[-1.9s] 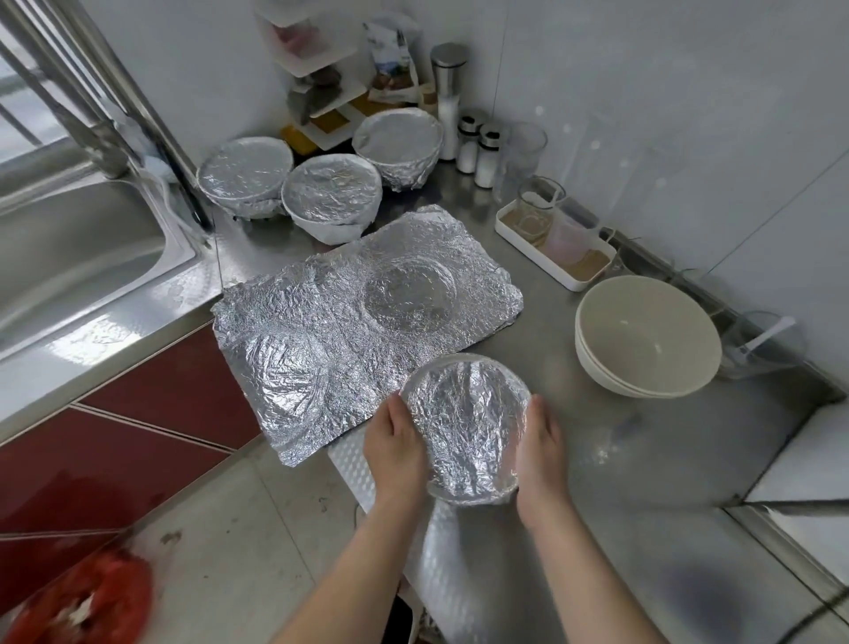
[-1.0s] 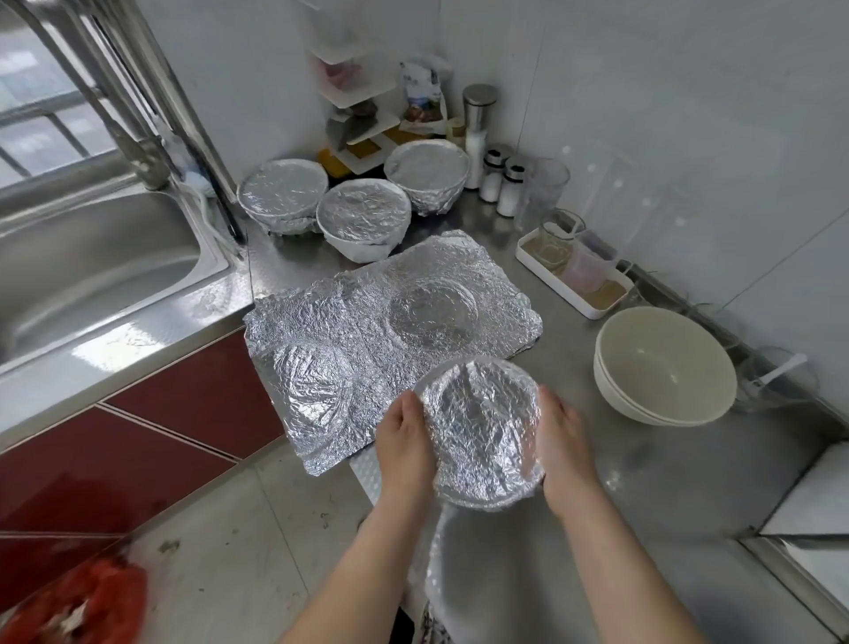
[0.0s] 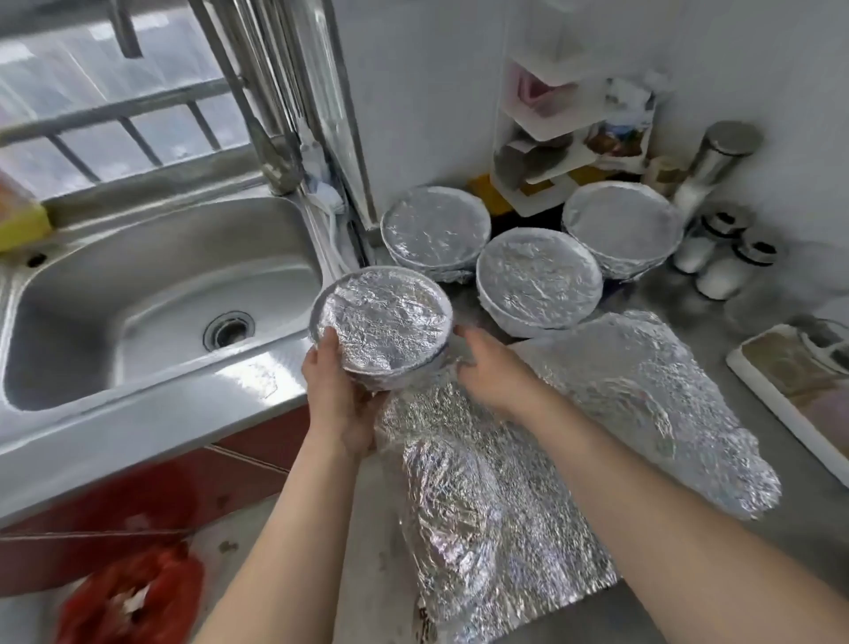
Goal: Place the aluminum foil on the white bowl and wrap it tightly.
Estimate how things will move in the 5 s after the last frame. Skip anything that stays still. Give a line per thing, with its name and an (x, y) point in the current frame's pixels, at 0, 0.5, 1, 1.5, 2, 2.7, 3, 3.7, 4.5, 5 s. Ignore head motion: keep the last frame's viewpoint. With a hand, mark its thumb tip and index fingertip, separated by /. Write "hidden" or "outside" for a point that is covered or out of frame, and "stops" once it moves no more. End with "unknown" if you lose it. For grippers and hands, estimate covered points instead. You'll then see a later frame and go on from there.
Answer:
foil-covered bowl: (382, 325) (388, 327) (415, 319) (424, 337) stops
aluminum foil sheet: (570, 458) (592, 469) (595, 458) (592, 458) (629, 493) (643, 502) (687, 516) (832, 519) (692, 595) (723, 598)
aluminum foil sheet: hidden hidden hidden hidden hidden outside outside outside (615, 590) hidden
left hand: (330, 331)/(342, 336) (367, 349)/(362, 354) (390, 322)/(404, 356) (443, 419)/(405, 412) (485, 483)/(476, 525) (474, 473)/(470, 482) (484, 451)/(506, 471) (549, 590)/(549, 522) (460, 552)/(474, 495) (675, 463)/(634, 360)
right hand: (457, 363)/(452, 324) (479, 387)/(476, 381) (496, 385)/(489, 371) (542, 454)/(547, 396) (615, 592)/(648, 505) outside/(683, 594) (689, 628)/(676, 613) outside/(807, 627) outside outside

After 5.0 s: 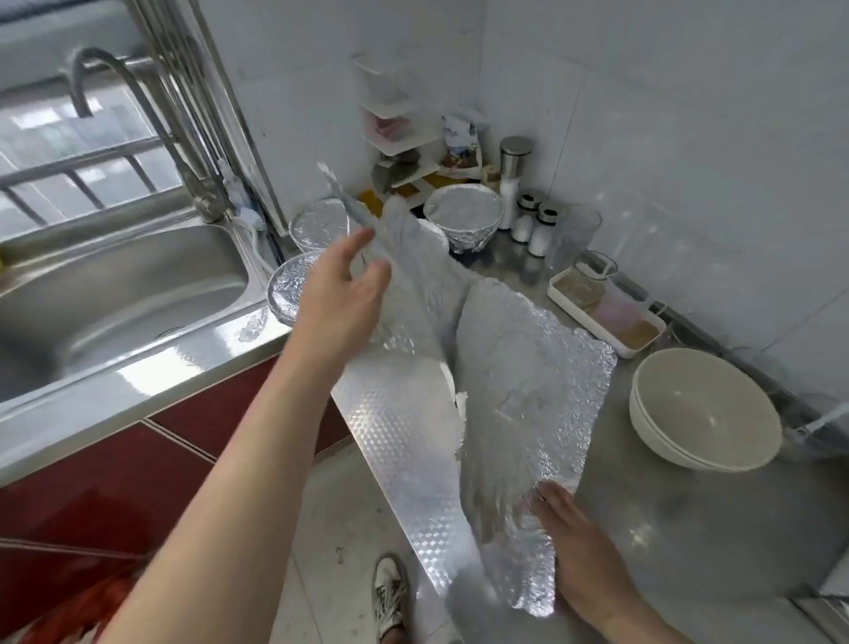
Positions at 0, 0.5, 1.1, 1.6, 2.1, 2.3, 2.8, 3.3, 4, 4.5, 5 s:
aluminum foil sheet: (524, 418) (478, 370) (516, 313) stops
aluminum foil sheet: (411, 272) (366, 108) (473, 360) (466, 423) (487, 410) (478, 420) (480, 407) (479, 400) (481, 391) stops
left hand: (386, 258)/(372, 222) (345, 180)/(293, 112) (379, 410)/(361, 353) (362, 446)/(372, 391) (377, 437)/(391, 432) (369, 479)/(391, 465) (395, 443)/(390, 450) (391, 435)/(388, 447) (497, 448)/(479, 401) (496, 446)/(478, 397) (456, 449)/(413, 388)
right hand: (576, 554)/(535, 508) (441, 447)/(474, 389) (557, 420)/(509, 375) (562, 473)/(529, 449) (557, 472)/(543, 424) (554, 487)/(542, 478) (549, 443)/(569, 468) (552, 448)/(575, 472) (510, 451)/(521, 420) (533, 484)/(553, 443) (533, 483)/(554, 451)

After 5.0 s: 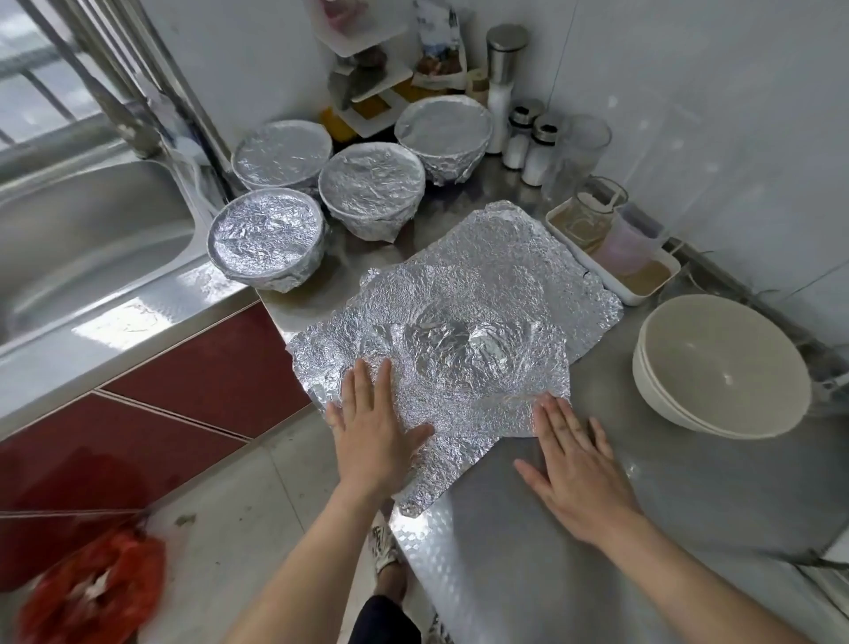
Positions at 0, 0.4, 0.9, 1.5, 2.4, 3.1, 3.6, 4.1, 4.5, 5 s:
aluminum foil sheet: (504, 259) (504, 259) (504, 259) (517, 280) (535, 264) stops
aluminum foil sheet: (462, 356) (462, 356) (462, 356) (457, 358) (456, 340) (515, 364) (515, 364) (491, 354) (666, 189) (556, 279)
pale yellow bowl: (724, 365) (724, 365) (724, 365) (724, 365) (722, 363) (705, 279) (378, 301) (361, 334) (411, 366) (368, 380)
left hand: (435, 417)/(383, 351) (422, 415)/(363, 355) (368, 417)/(312, 368) (324, 401)/(354, 362) (447, 415)/(468, 370) (582, 325)/(553, 303) (366, 375)/(352, 331) (331, 399)/(337, 373) (363, 401)/(354, 390) (538, 321)/(513, 221)
right hand: (520, 452)/(544, 412) (450, 461)/(462, 413) (472, 462)/(480, 407) (490, 460)/(499, 421) (645, 369)/(647, 391) (648, 374)/(630, 356) (538, 378)/(569, 367) (550, 355)/(549, 349) (688, 212)/(697, 207) (585, 266)/(578, 247)

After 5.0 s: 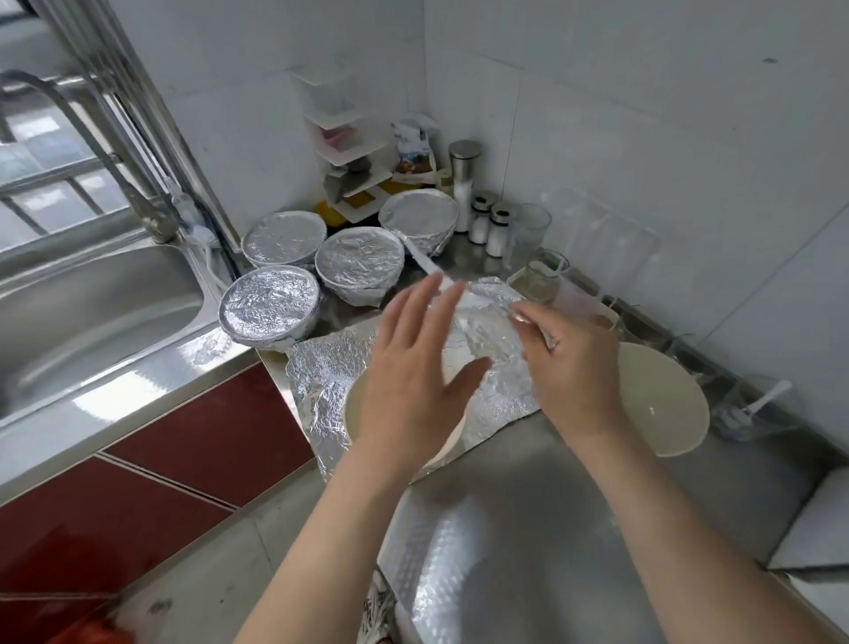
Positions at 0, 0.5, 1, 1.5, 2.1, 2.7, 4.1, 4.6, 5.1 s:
aluminum foil sheet: (478, 319) (473, 330) (453, 294) (473, 325) (438, 397) (444, 409) (448, 422) (450, 416) (448, 412)
pale yellow bowl: (361, 405) (361, 405) (405, 410) (437, 429) (450, 475) hidden hidden hidden hidden
left hand: (485, 355)/(462, 284) (439, 282)/(450, 275) (350, 385)/(310, 353) (402, 444)/(396, 429) (380, 444)/(331, 398) (371, 466)/(336, 415) (452, 476)/(450, 466) (446, 478)/(444, 473) (451, 473)/(448, 465)
right hand: (518, 314)/(512, 301) (515, 319)/(508, 313) (512, 302)/(512, 337) (474, 385)/(468, 352) (471, 447)/(481, 412) (536, 462)/(544, 455) (535, 464)/(543, 462) (540, 459)/(552, 459) (537, 441)/(543, 415)

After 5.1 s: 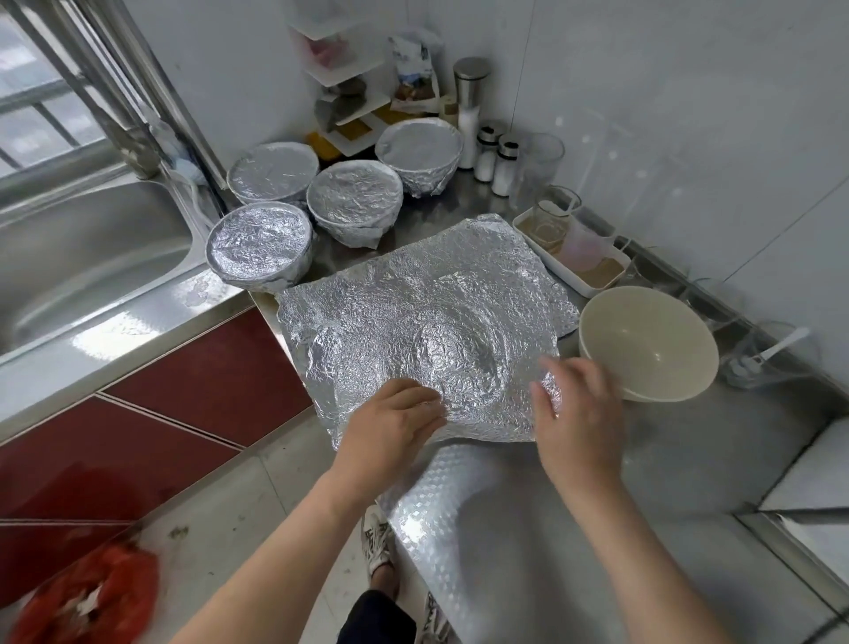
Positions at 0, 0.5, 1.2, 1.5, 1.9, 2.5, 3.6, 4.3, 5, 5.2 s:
aluminum foil sheet: (444, 356) (446, 354) (461, 356) (453, 348) (461, 351) (465, 370) (454, 354) (451, 354) stops
left hand: (446, 417)/(444, 409) (457, 417)/(445, 422) (425, 420)/(428, 417) (415, 424)/(419, 411) (431, 430)/(436, 428) (417, 413)/(418, 414) (392, 418)/(416, 422) (418, 432)/(424, 431) (410, 423)/(415, 415) (409, 423)/(421, 420)
right hand: (536, 387)/(543, 360) (469, 419)/(469, 419) (453, 426)/(441, 434) (437, 424)/(435, 427) (444, 433)/(448, 434) (426, 413)/(428, 425) (439, 429)/(434, 432) (428, 445)/(430, 434) (426, 434)/(426, 422) (429, 424)/(433, 423)

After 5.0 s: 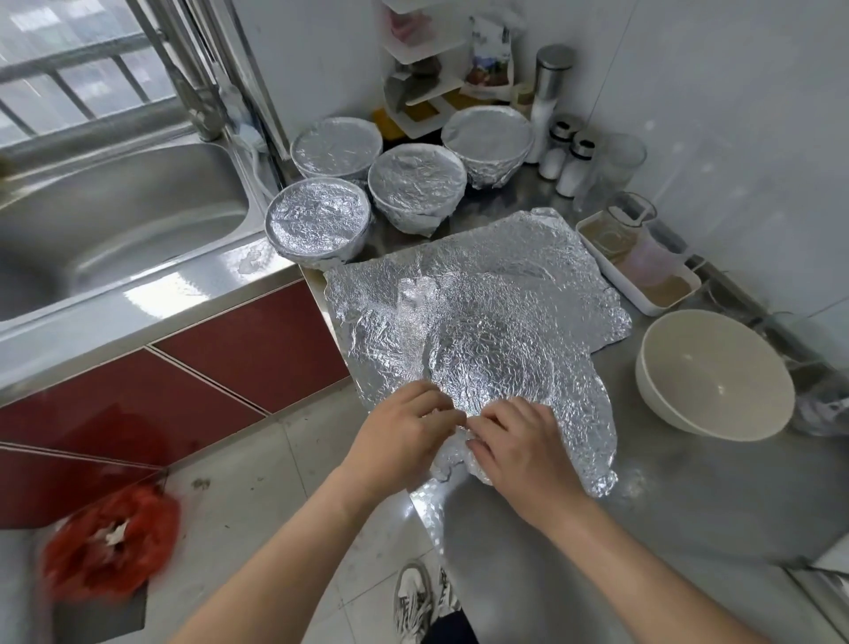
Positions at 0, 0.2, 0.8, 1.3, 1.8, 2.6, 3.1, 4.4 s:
aluminum foil sheet: (504, 359) (503, 365) (505, 363) (506, 369) (507, 365) (504, 360) (510, 371) (504, 389)
left hand: (454, 424)/(460, 417) (453, 424)/(466, 422) (465, 424)/(469, 423) (456, 424)/(462, 417) (436, 419)/(457, 420) (455, 424)/(460, 416) (434, 404)/(446, 403) (443, 441)/(451, 429)
right hand: (470, 438)/(471, 426) (476, 429)/(478, 427) (488, 422)/(487, 432) (470, 435)/(469, 428) (482, 432)/(483, 441) (476, 443)/(475, 436) (441, 427)/(448, 436) (453, 437)/(457, 433)

